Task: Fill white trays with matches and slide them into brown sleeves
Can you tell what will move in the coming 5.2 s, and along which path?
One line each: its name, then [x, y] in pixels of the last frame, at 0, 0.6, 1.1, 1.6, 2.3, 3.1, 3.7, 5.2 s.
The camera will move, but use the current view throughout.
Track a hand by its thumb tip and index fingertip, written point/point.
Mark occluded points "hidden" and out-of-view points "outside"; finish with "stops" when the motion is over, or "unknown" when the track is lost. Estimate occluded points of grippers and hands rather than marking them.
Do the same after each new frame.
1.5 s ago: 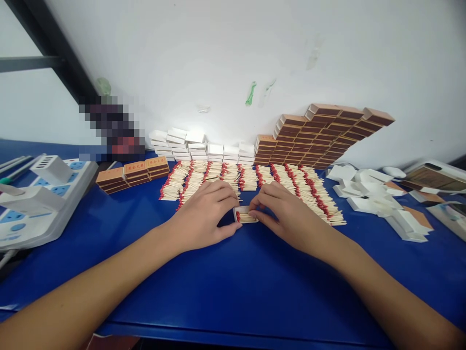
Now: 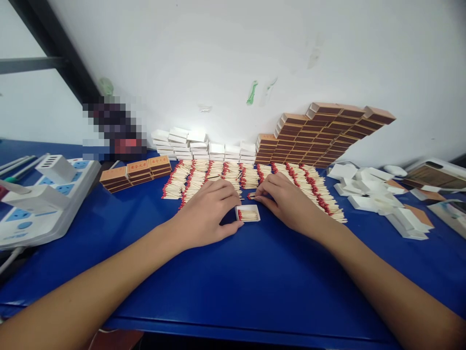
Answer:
small bunch of red-tipped matches: [255, 196] [248, 211] hidden hidden hidden hidden hidden hidden
right hand: [257, 195]/[260, 201] [254, 207]/[257, 210] [254, 206]/[256, 212] [260, 196]/[262, 201] [260, 194]/[256, 194] [256, 190]/[258, 195] [246, 211]/[253, 216] [249, 209]/[252, 215]

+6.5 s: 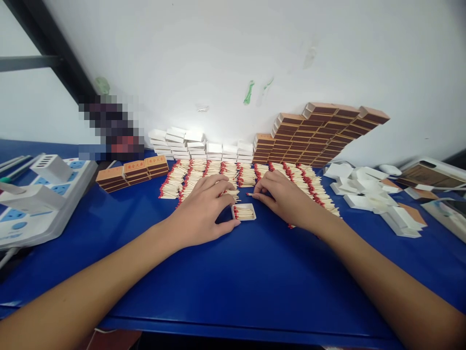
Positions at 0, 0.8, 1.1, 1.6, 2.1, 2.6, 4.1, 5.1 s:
right hand: [255, 193]/[258, 198] [249, 199]/[254, 205] [255, 192]/[260, 198] [253, 193]/[258, 194] [253, 192]/[257, 197] [250, 202]/[253, 210] [251, 188]/[252, 192] [251, 198]/[252, 200]

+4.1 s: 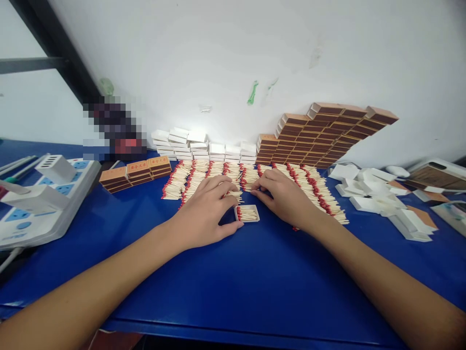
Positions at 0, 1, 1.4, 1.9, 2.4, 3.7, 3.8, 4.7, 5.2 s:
right hand: [255, 189]/[255, 193] [254, 199]/[256, 201] [256, 190]/[254, 193] [259, 193]/[263, 198] [252, 205]/[253, 211] [256, 192]/[258, 197] [256, 193]/[257, 195] [256, 197]/[253, 198] [253, 191]/[248, 193]

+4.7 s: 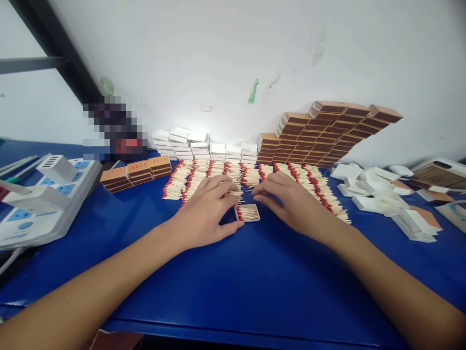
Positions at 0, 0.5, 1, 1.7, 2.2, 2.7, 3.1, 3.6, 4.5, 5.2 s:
right hand: [257, 197]/[254, 198] [254, 191]/[249, 193] [253, 192]/[255, 198] [253, 195]/[257, 199] [252, 204]/[256, 210] [259, 191]/[263, 195] [255, 185]/[254, 187] [257, 188]/[260, 194] [253, 212]/[254, 216] [251, 209]/[253, 209]

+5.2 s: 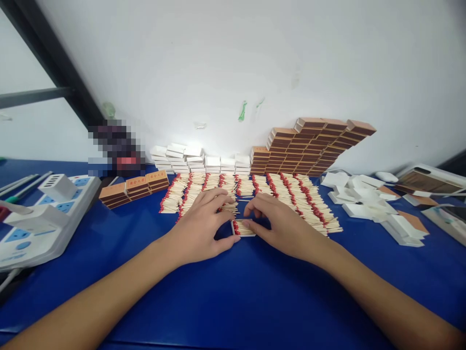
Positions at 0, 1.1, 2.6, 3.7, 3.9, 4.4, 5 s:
white matchbox tray: [243, 228] [246, 234] [246, 234] [247, 234] [259, 220] [268, 210] [267, 205]
brown matchbox sleeve: [361, 127] [360, 122] [390, 111] [233, 208] [233, 210] [244, 211] [244, 208]
left hand: [238, 236]/[237, 221] [239, 244]/[239, 226] [240, 243]/[240, 225] [233, 215]/[233, 200] [233, 212]/[235, 201] [240, 220]/[239, 204] [239, 220]/[238, 200]
right hand: [246, 220]/[248, 220] [353, 106]/[361, 110] [367, 119]/[390, 109] [253, 245]/[252, 230] [263, 229]/[262, 221] [272, 218]/[268, 207] [270, 214]/[269, 201]

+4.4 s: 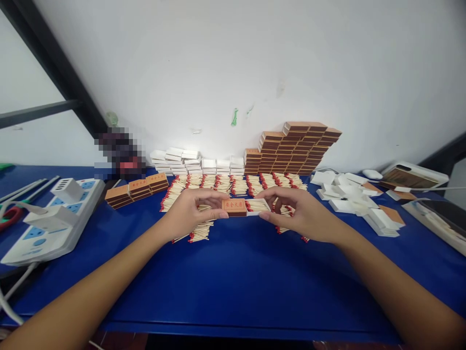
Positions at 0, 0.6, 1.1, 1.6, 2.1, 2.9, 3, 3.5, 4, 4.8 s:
white matchbox tray: [257, 206] [255, 202] [253, 204] [253, 202] [246, 196] hidden hidden hidden hidden hidden
brown matchbox sleeve: [234, 207] [234, 204] [233, 204] [234, 203] [235, 198] [154, 164] [126, 167] [116, 188] stops
left hand: [231, 215]/[231, 201] [230, 215]/[230, 198] [231, 215]/[231, 195] [233, 216]/[232, 194] [235, 209]/[231, 190] [152, 168]/[149, 164] [119, 167]/[117, 164] [114, 188]/[109, 182] [132, 196]/[126, 186] [179, 163]/[179, 160]
right hand: [259, 213]/[257, 204] [258, 209]/[257, 198] [254, 212]/[251, 196] [253, 209]/[252, 193] [253, 208]/[254, 179] [249, 214]/[248, 186] [251, 213]/[248, 187] [249, 210]/[243, 198] [250, 209]/[245, 204] [251, 208]/[246, 208]

